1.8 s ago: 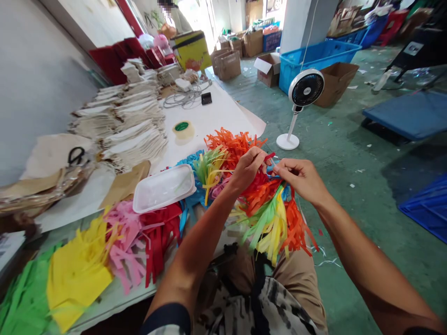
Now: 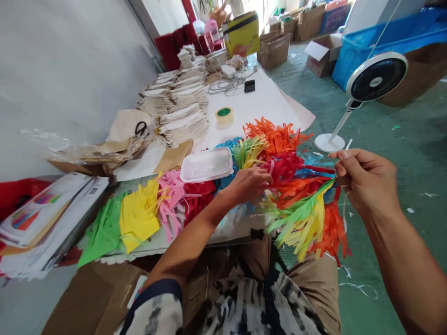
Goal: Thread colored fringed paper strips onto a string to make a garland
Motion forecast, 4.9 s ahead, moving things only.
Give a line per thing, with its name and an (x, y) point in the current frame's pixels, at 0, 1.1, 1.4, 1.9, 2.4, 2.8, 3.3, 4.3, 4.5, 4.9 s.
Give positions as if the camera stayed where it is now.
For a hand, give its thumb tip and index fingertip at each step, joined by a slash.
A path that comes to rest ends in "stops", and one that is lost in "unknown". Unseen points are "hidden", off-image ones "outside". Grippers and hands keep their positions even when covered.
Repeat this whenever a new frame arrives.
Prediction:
pink fringed paper tassel: (264, 184) (286, 184) (284, 184) (284, 182) (286, 180) (289, 181) (292, 186) (276, 192) stops
left hand: (270, 186)/(273, 187) (314, 170)/(303, 170) (310, 168)/(304, 168) (304, 159)/(297, 161) (309, 154)/(295, 160) (314, 160)/(299, 167) (314, 156)/(303, 162) (305, 159)/(305, 165) (306, 179)/(294, 181) (249, 170)/(258, 177)
right hand: (336, 152)/(332, 157) (312, 158)/(308, 163) (311, 159)/(307, 163) (307, 159)/(305, 165) (314, 159)/(313, 170) (312, 159)/(315, 171) (312, 160)/(314, 173) (325, 153)/(324, 162) (323, 152)/(324, 160) (321, 154)/(324, 161)

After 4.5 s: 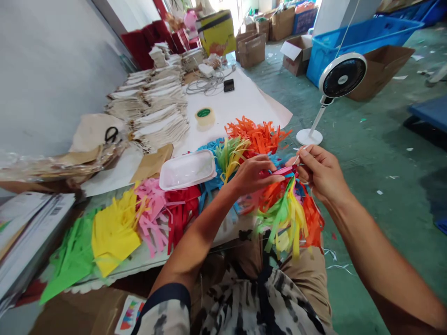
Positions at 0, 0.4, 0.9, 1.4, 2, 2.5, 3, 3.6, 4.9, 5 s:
yellow fringed paper tassel: (235, 156) (235, 156) (235, 156) (224, 151) (230, 148) (276, 165) (276, 166) (273, 169) (261, 170) (261, 170)
left hand: (286, 177)/(276, 179) (231, 172)/(241, 179) (229, 180)/(231, 182) (233, 164)/(234, 164) (236, 140)/(238, 132) (286, 166)/(280, 163) (287, 162)/(282, 165) (289, 158)/(274, 159) (280, 152)/(279, 153) (281, 152)/(280, 153)
right hand: (298, 150)/(301, 157) (297, 152)/(301, 158) (293, 155)/(297, 160) (290, 155)/(293, 161) (289, 155)/(292, 163) (284, 157)/(282, 159) (284, 159)/(285, 163) (284, 159)/(288, 166) (286, 161)/(285, 165) (283, 162)/(282, 166)

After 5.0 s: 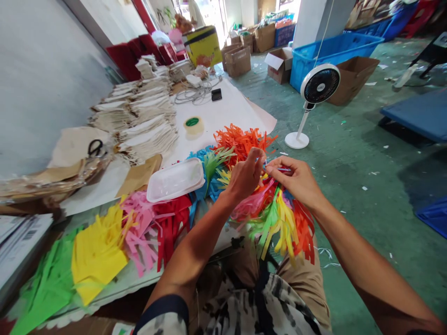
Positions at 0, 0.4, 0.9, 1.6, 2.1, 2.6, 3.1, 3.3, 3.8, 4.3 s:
yellow fringed paper tassel: (243, 179) (249, 179) (242, 180) (240, 183) (250, 186) (252, 186) (249, 186) (248, 188) (247, 190) hidden
light green fringed paper tassel: (213, 163) (213, 163) (220, 158) (220, 163) (265, 164) (265, 162) (257, 167) (258, 166) (260, 167) (261, 172)
left hand: (264, 159)/(264, 159) (244, 154)/(248, 149) (211, 184)/(212, 187) (222, 151)/(220, 151) (268, 165)/(264, 173) (268, 166)/(266, 164) (263, 157)/(257, 161) (264, 158)/(258, 161) (265, 160)/(261, 164) (265, 157)/(265, 157)
right hand: (267, 168)/(267, 172) (276, 161)/(276, 166) (272, 162)/(274, 167) (268, 162)/(270, 169) (269, 161)/(270, 160) (269, 161)/(271, 163) (270, 160)/(272, 166) (266, 161)/(270, 168) (267, 164)/(270, 171) (269, 163)/(267, 164)

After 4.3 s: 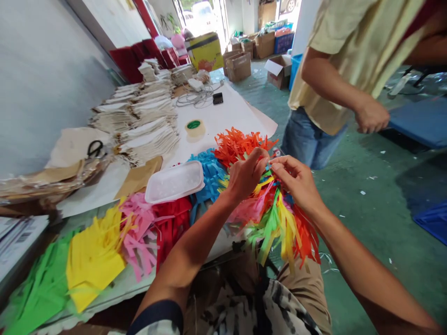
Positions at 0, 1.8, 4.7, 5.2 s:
multicolored paper tassel garland on white string: (277, 212) (276, 211) hidden (287, 292)
left hand: (267, 160)/(267, 160) (301, 196)/(297, 186) unknown
right hand: (271, 166)/(269, 167) (286, 136)/(288, 141) (384, 302)/(332, 223) (322, 273)/(310, 248)

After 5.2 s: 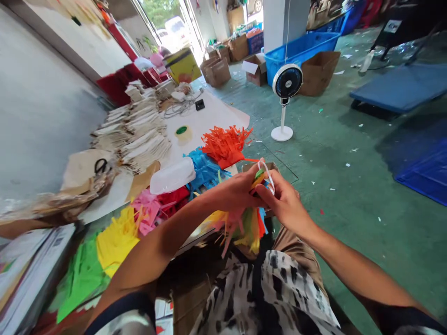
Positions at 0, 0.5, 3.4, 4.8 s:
multicolored paper tassel garland on white string: (244, 212) (242, 210) (243, 204) (192, 189)
right hand: (254, 189)/(257, 185) (242, 182)/(255, 183) (244, 192)/(255, 197) (205, 232)/(215, 232)

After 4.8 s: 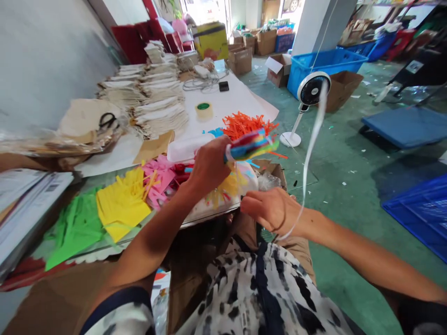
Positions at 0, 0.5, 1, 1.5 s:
multicolored paper tassel garland on white string: (234, 160) (207, 167) (235, 180) (227, 177)
left hand: (231, 161)/(234, 158) (211, 166)/(208, 162) (238, 181)/(238, 174) (219, 178)/(223, 173)
right hand: (247, 203)/(249, 207) (242, 214)/(247, 218) (255, 177)/(260, 188) (235, 204)/(244, 209)

